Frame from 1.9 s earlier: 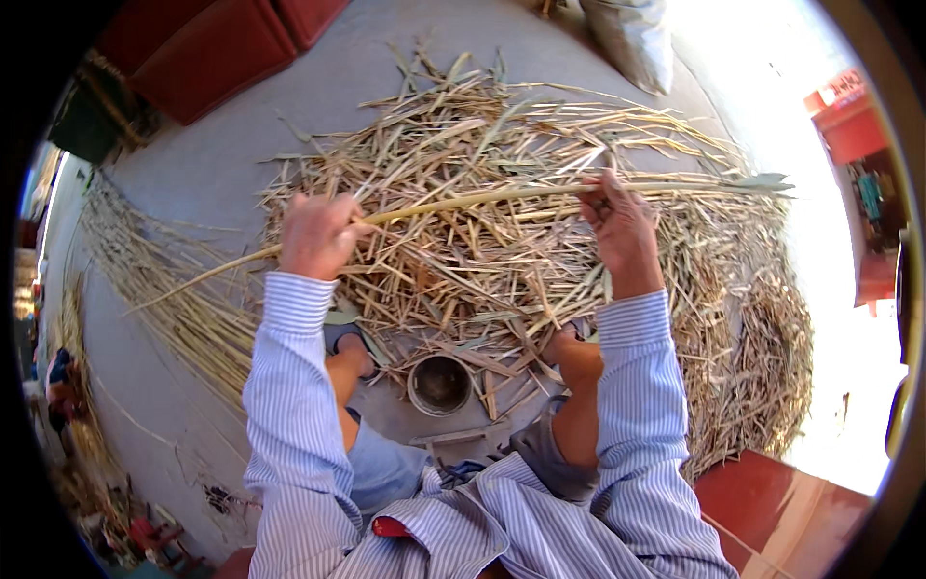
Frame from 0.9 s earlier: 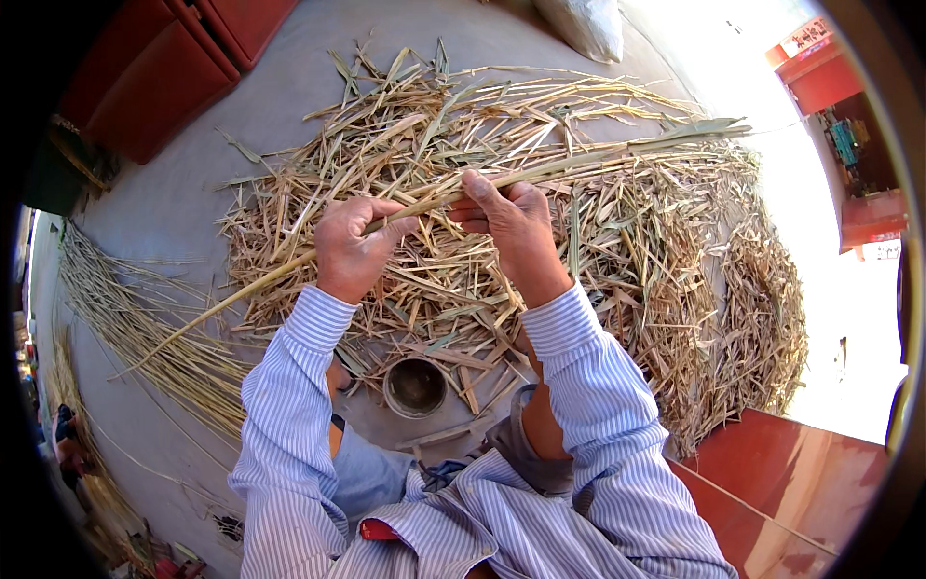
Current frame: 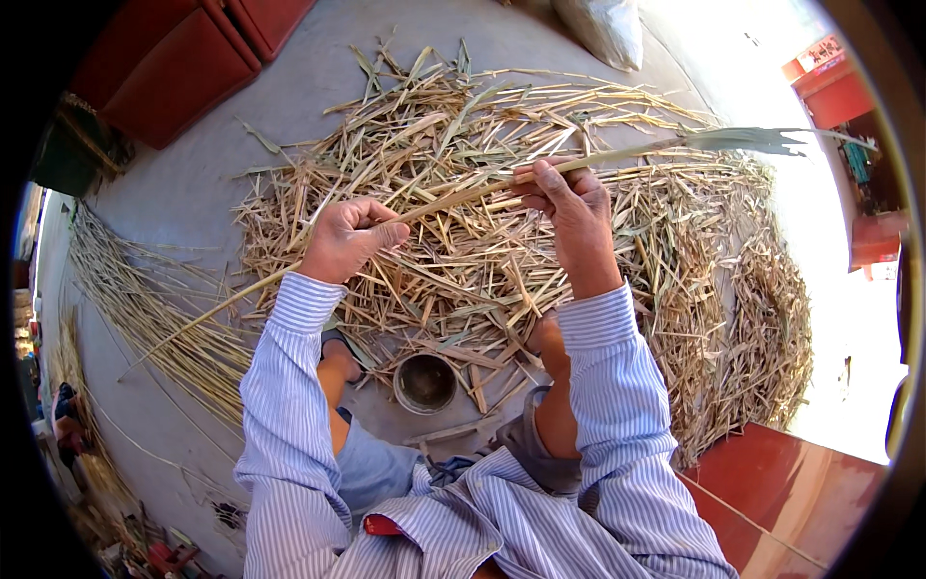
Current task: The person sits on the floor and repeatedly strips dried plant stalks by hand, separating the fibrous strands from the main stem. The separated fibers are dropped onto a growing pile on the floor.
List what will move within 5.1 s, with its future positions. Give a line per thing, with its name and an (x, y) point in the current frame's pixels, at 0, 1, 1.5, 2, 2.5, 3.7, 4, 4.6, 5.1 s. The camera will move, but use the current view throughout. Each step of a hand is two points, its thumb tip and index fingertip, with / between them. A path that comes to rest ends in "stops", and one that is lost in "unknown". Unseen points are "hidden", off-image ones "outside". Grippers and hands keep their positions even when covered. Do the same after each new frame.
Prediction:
long dried reed stalk: (463, 195) (464, 198) (467, 195) (475, 211) (474, 206) (460, 203) (461, 196) (456, 178) (455, 195)
long green reed leaf: (709, 140) (633, 147) (592, 139) (508, 122) (307, 58) (305, 173) stops
left hand: (407, 227)/(398, 226) (432, 220)/(419, 207) (435, 217)/(423, 208) (420, 195)/(406, 196) (277, 165)/(277, 172) (388, 212)/(372, 206) (381, 225)/(363, 222) (318, 218)/(305, 216) (416, 181)/(403, 180)
right hand: (542, 166)/(532, 165) (517, 172)/(508, 181) (528, 169)/(513, 169) (520, 182)/(510, 179) (552, 171)/(543, 174) (574, 160)/(565, 168) (572, 157)/(561, 167) (584, 153)/(570, 161) (508, 171)/(496, 178)

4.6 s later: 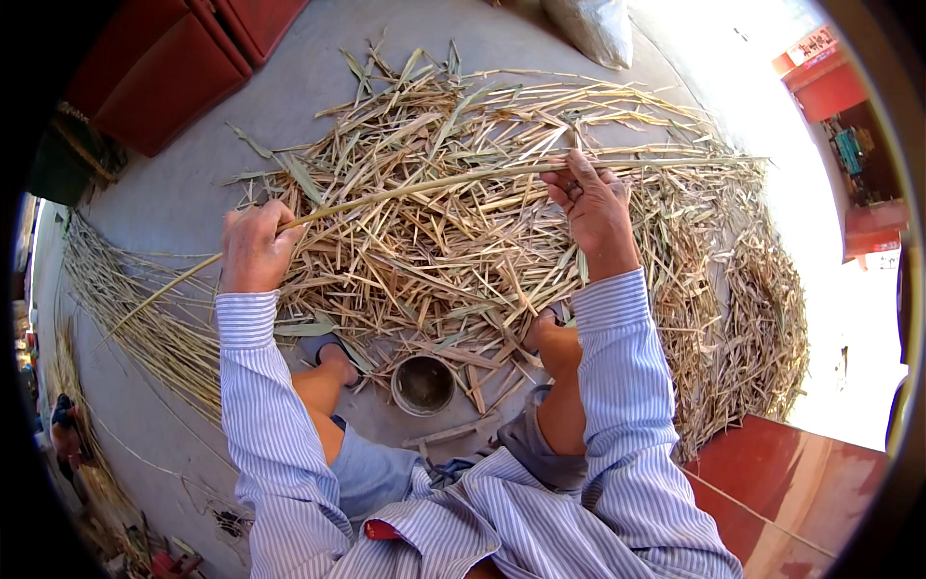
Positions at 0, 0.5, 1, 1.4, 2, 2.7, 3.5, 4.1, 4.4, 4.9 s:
long dried reed stalk: (449, 179) (449, 195) (455, 188) (444, 187) (455, 186) (435, 180) (340, 194) (441, 198) (463, 194) (467, 197)
left hand: (311, 223)/(299, 221) (409, 183)/(396, 183) (171, 181)/(188, 209) (396, 221)/(381, 197) (397, 202)/(371, 181) (347, 191)/(327, 199) (316, 195)/(295, 205) (424, 214)/(410, 207) (448, 208)/(432, 197) (296, 164)/(293, 166)
right hand: (575, 151)/(562, 159) (501, 171)/(489, 178) (563, 157)/(555, 162) (556, 154)/(548, 159) (568, 152)/(560, 160) (588, 150)/(576, 157) (587, 152)/(577, 156) (496, 170)/(480, 175) (506, 173)/(492, 176) (555, 164)/(547, 166)

